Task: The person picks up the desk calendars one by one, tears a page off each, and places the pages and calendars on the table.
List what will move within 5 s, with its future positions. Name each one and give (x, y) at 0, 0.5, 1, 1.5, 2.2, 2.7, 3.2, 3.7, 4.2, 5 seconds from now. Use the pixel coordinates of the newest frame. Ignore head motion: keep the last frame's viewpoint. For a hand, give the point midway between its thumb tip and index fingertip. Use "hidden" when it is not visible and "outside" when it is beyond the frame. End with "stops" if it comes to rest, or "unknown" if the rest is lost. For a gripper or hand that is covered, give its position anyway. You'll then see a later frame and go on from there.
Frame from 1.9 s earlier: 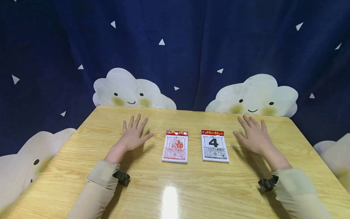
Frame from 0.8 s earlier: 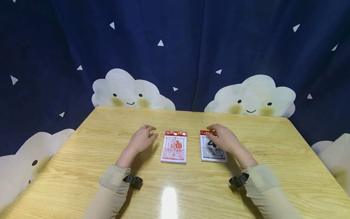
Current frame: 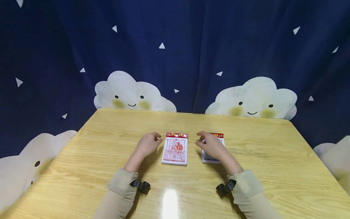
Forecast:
tear-off calendar with red header (10, then 11): (175, 149) (175, 149) (175, 148) (175, 148) (175, 147) (175, 146) (176, 144) (176, 142) (177, 140) (182, 134)
thin calendar page with red 10: (175, 150) (175, 150) (175, 150) (175, 149) (175, 149) (175, 147) (176, 146) (176, 144) (177, 142) (182, 136)
left hand: (163, 138) (167, 144) (168, 147) (168, 147) (167, 145) (166, 143) (167, 143) (167, 140) (167, 138) (171, 131)
right hand: (198, 138) (192, 144) (188, 147) (187, 149) (188, 147) (188, 145) (188, 143) (189, 140) (190, 138) (196, 132)

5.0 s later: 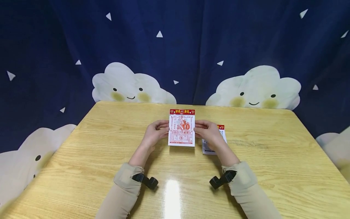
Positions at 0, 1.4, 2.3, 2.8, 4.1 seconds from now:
tear-off calendar with red header (10, then 11): (182, 128) (190, 118) stops
thin calendar page with red 10: (182, 130) (190, 120) (189, 120) stops
left hand: (171, 125) (178, 117) stops
right hand: (196, 125) (205, 115) (186, 135) (186, 135) (191, 127)

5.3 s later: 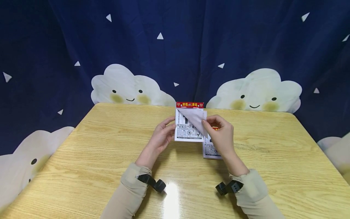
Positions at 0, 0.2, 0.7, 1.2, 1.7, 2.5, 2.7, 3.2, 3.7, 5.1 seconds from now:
thin calendar page with red 10: (196, 119) (196, 119) (197, 119) (200, 115) (202, 113) (203, 108) (203, 108) (204, 108) (204, 102) (224, 94)
right hand: (205, 121) (206, 121) (209, 119) (212, 111) (212, 107) (211, 98) (211, 99) (209, 96) (216, 95) (239, 86)

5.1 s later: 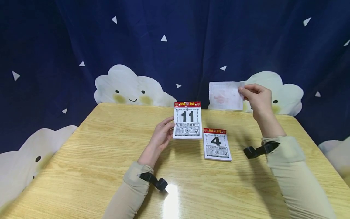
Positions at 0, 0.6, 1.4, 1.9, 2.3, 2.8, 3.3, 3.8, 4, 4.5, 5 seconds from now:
tear-off calendar with red header (10, then 11): (188, 120) (186, 122) (181, 126) (173, 128) (168, 130) (165, 133) (165, 135) (164, 136) (164, 137) stops
thin calendar page with red 10: (226, 96) (226, 99) (220, 108) (210, 114) (203, 117) (194, 124) (187, 131) (185, 136) (185, 137) (188, 140) (188, 141)
left hand: (177, 121) (175, 121) (170, 124) (163, 127) (160, 129) (158, 130) (157, 131) (156, 133) (155, 134) (153, 137) (153, 136)
right hand: (241, 88) (240, 91) (231, 100) (219, 106) (210, 111) (198, 118) (192, 128) (186, 142) (184, 146) (183, 151) (184, 149)

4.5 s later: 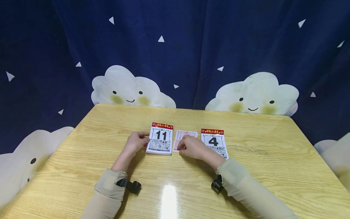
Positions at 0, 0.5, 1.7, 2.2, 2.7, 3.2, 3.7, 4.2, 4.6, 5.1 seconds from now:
tear-off calendar with red header and black 4: (214, 145) (214, 145) (214, 145) (214, 145) (214, 145) (215, 144) (215, 142) (213, 137) (208, 134) (198, 131)
left hand: (151, 137) (150, 137) (193, 139) (203, 145) (203, 146) (203, 148) (202, 141) (201, 137) (197, 134) (187, 131)
right hand: (180, 151) (181, 149) (211, 138) (220, 139) (228, 142) (226, 143) (226, 140) (225, 132) (220, 128) (211, 126)

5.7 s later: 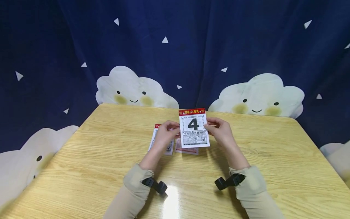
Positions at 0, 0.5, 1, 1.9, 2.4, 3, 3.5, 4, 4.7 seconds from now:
right hand: (207, 122) (206, 119) (206, 118) (196, 123) (187, 141) (187, 140) (188, 139) (191, 137) (201, 125)

